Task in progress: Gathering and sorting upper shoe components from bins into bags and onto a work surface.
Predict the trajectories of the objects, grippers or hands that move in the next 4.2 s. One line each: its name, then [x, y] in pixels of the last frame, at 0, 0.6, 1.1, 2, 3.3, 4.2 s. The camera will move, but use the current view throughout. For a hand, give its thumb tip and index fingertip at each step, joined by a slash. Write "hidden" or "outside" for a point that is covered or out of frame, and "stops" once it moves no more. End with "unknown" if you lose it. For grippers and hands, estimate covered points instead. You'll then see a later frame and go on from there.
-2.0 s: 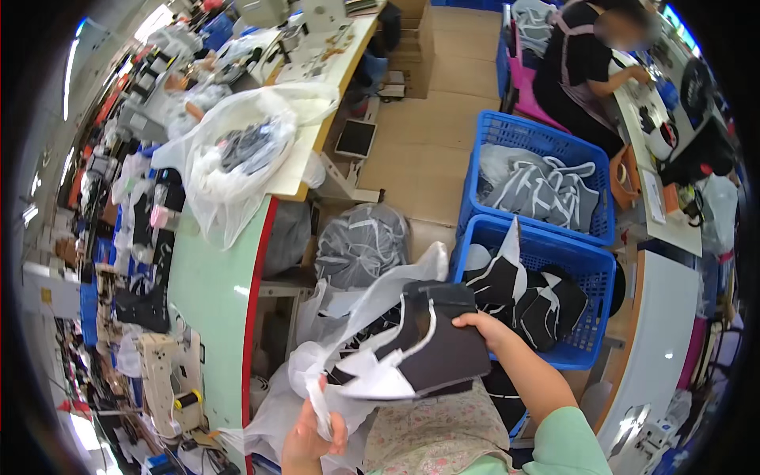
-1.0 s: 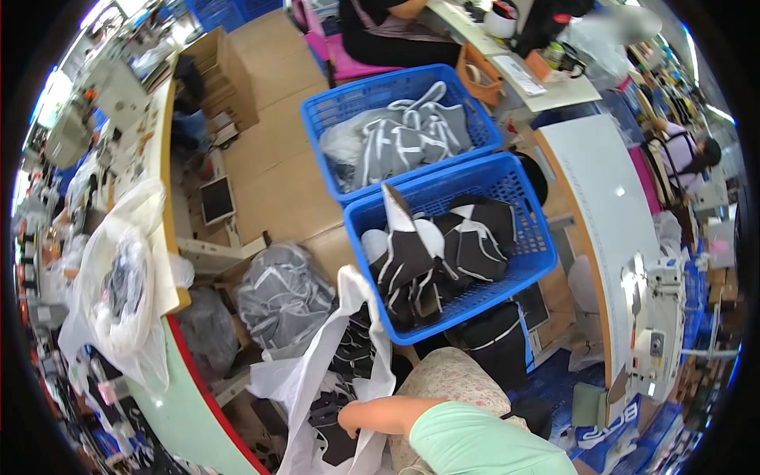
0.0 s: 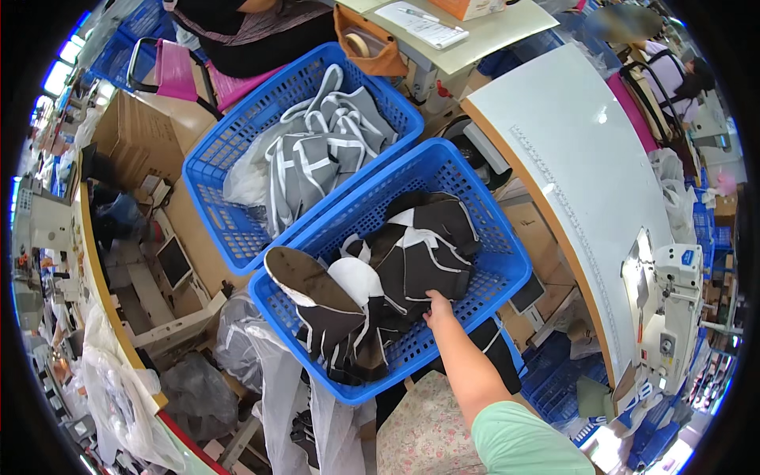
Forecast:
white plastic bag: [311, 416] [302, 408] [302, 403] [295, 412] [291, 411] [271, 449]
stack of black and white shoe uppers: [332, 309] [331, 300] [369, 304] [354, 303] [335, 313] outside
right hand: [430, 290]/[433, 295] [366, 299]/[359, 295] [418, 314]/[419, 311] [381, 310]/[394, 299] [351, 323]/[359, 305] [336, 460]/[324, 458]

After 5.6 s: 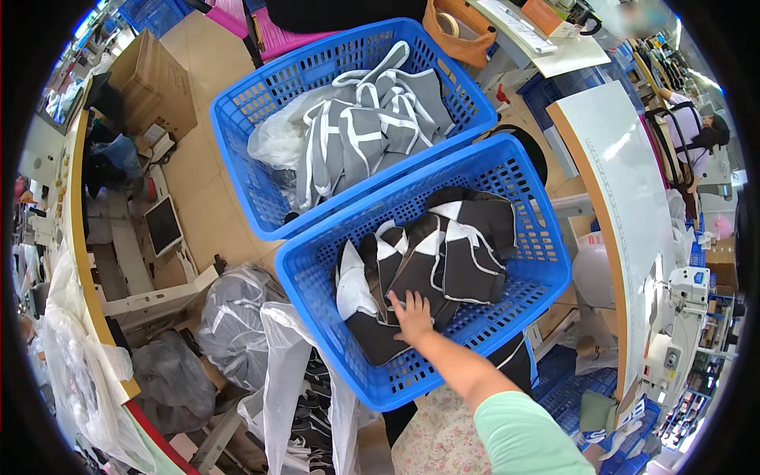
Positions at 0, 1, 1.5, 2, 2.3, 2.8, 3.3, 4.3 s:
white plastic bag: [303, 398] outside [278, 471] [291, 424] [304, 397] [304, 393] [300, 390] [299, 437]
stack of black and white shoe uppers: [378, 303] [315, 412] [367, 427] hidden hidden hidden hidden hidden
stack of black and white shoe uppers: hidden [364, 325] [364, 325] [364, 325] [380, 302] [376, 303] [378, 311] [399, 311]
right hand: [397, 337]/[395, 290] outside/[324, 474] outside [362, 376]/[363, 372] [391, 314]/[412, 277] [382, 306]/[400, 285] [385, 322]/[403, 289] [434, 343]/[416, 320]

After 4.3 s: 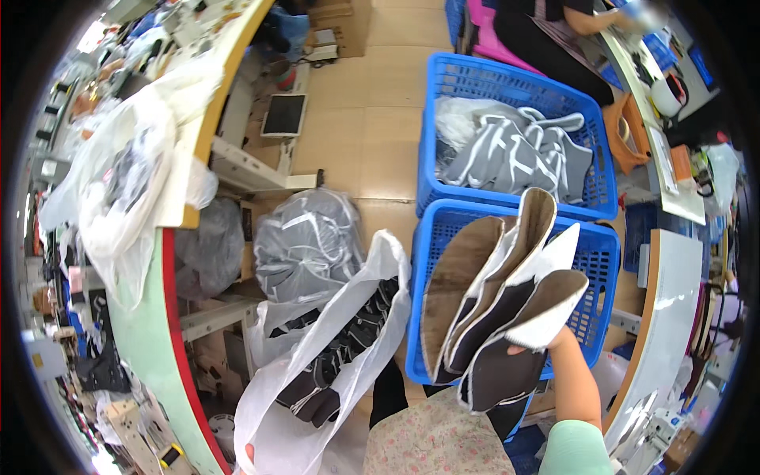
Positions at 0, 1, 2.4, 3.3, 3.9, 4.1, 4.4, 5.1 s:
white plastic bag: [327, 362] [281, 392] [365, 322] [320, 335] [338, 342] [471, 319] [443, 323] [336, 355]
stack of black and white shoe uppers: [505, 303] [355, 382] hidden hidden hidden hidden hidden hidden
stack of black and white shoe uppers: [545, 297] [545, 297] [541, 297] [580, 277] [555, 286] [572, 277] [506, 298] [531, 276]
left hand: outside outside [231, 464]/[258, 442] [172, 461]/[207, 449] [186, 467]/[227, 447] [422, 345]/[412, 335] [359, 386]/[388, 361] outside/[241, 453]
right hand: [509, 343]/[503, 319] [342, 383]/[341, 365] [502, 307]/[508, 302] [583, 298]/[590, 300] [544, 312]/[551, 300] [557, 308]/[570, 289] [481, 330]/[484, 313] [534, 308]/[537, 289]

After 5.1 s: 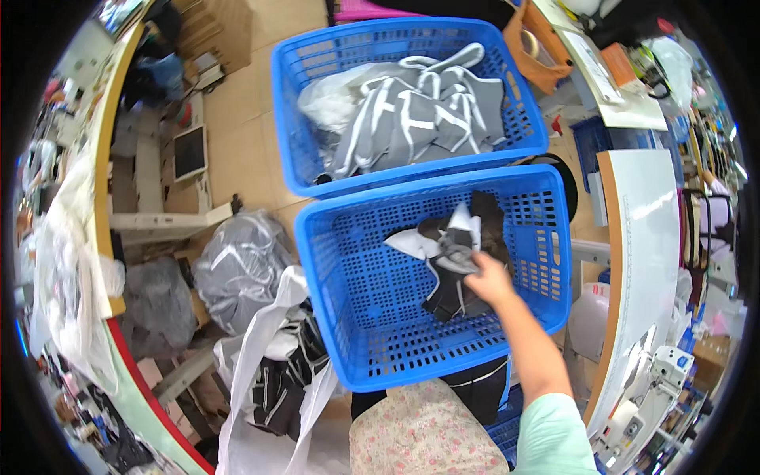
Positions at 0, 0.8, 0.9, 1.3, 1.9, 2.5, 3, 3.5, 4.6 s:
white plastic bag: [279, 380] [253, 411] [259, 399] [273, 368] [290, 358] [284, 353] [258, 350] [281, 356] [262, 399]
stack of black and white shoe uppers: [460, 243] [304, 396] [301, 380] hidden hidden hidden hidden hidden hidden
stack of black and white shoe uppers: [439, 275] [439, 275] [439, 275] [439, 275] [458, 267] [450, 271] [448, 266] [441, 246] [304, 390]
left hand: outside outside/[221, 451] [205, 465]/[226, 435] [219, 432]/[248, 409] [225, 457]/[240, 441] outside/[223, 469] outside/[225, 474] outside/[232, 465] outside/[215, 456]
right hand: [471, 279]/[471, 256] [310, 409]/[302, 405] [308, 404]/[303, 399] [339, 355]/[335, 350] [494, 273]/[502, 274] [454, 289]/[459, 288] [448, 291]/[446, 291] [459, 255]/[470, 249] [318, 402]/[311, 400]

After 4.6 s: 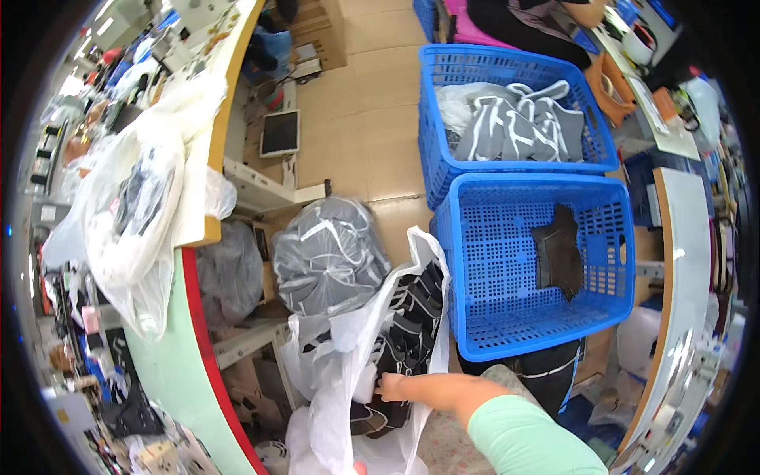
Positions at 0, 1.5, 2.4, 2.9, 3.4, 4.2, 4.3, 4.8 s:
white plastic bag: [386, 356] [380, 450] [410, 446] [398, 436] [401, 427] [398, 416] [403, 411] [406, 408]
left hand: outside/[299, 433] outside outside [441, 430]/[418, 425] [423, 430]/[429, 424] [411, 423]/[425, 417] [419, 424]/[427, 417] [432, 426]/[427, 419]
right hand: [386, 396]/[377, 393] outside [434, 398]/[420, 398] [432, 460]/[426, 458] [424, 427]/[418, 429] [429, 440]/[424, 439] [449, 437]/[443, 438] [427, 410]/[417, 414]

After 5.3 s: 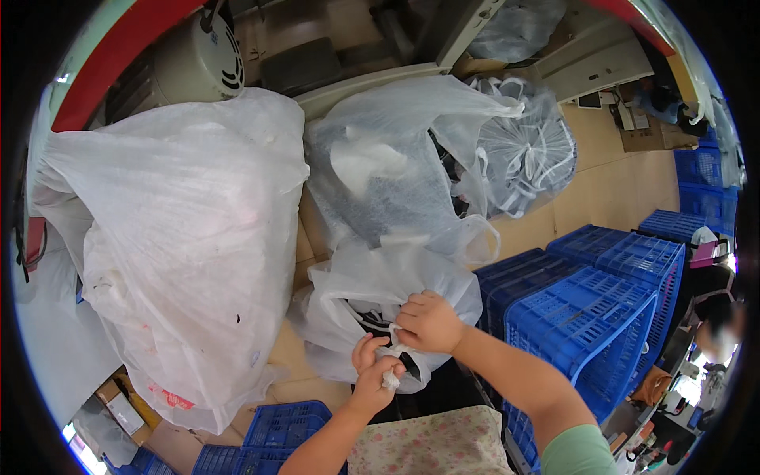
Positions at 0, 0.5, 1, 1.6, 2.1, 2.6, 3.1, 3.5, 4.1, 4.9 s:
white plastic bag: [386, 311] [377, 320] [383, 315] [393, 314] [396, 311] [405, 308] [403, 307] [403, 309] [393, 314] [385, 345]
translucent bag of dark shoe parts: [394, 169] [394, 169] [394, 169] [394, 169] [394, 169] [394, 169] [394, 169] [394, 169] [394, 169] [423, 170]
left hand: [406, 370]/[402, 366] [365, 376]/[363, 376] [356, 369]/[346, 364] [388, 373]/[382, 351] [405, 355]/[405, 329] [405, 341]/[410, 336] [392, 347]/[391, 336] [387, 372]/[380, 366] [343, 396]/[342, 387] [337, 427]/[340, 420]
right hand: [402, 333]/[409, 328] [445, 294]/[448, 293] [403, 365]/[403, 355] [396, 365]/[391, 357] [405, 355]/[402, 347] [418, 349]/[425, 327] [405, 352]/[401, 341] [417, 313]/[409, 307] [500, 191]/[501, 181] [518, 272]/[508, 264]

